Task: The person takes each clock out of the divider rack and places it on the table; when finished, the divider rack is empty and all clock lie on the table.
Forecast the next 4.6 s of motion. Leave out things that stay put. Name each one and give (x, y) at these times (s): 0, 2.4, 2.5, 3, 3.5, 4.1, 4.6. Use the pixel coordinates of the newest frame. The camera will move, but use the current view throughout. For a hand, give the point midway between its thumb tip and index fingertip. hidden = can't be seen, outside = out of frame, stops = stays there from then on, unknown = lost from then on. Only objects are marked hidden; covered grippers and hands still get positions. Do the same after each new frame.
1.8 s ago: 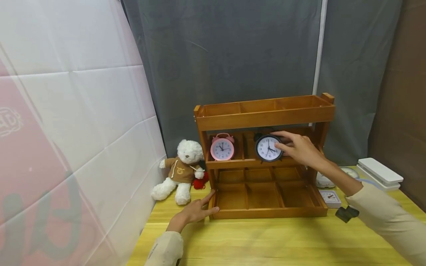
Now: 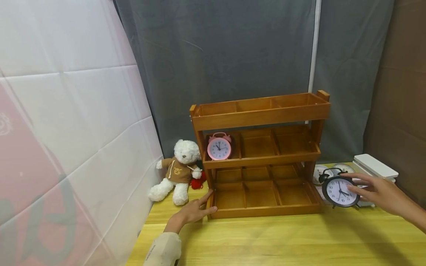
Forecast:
black twin-bell alarm clock: (341, 191) (379, 229) stops
right hand: (333, 181) (361, 197) (356, 195) (309, 172) (268, 154) (234, 143) unknown

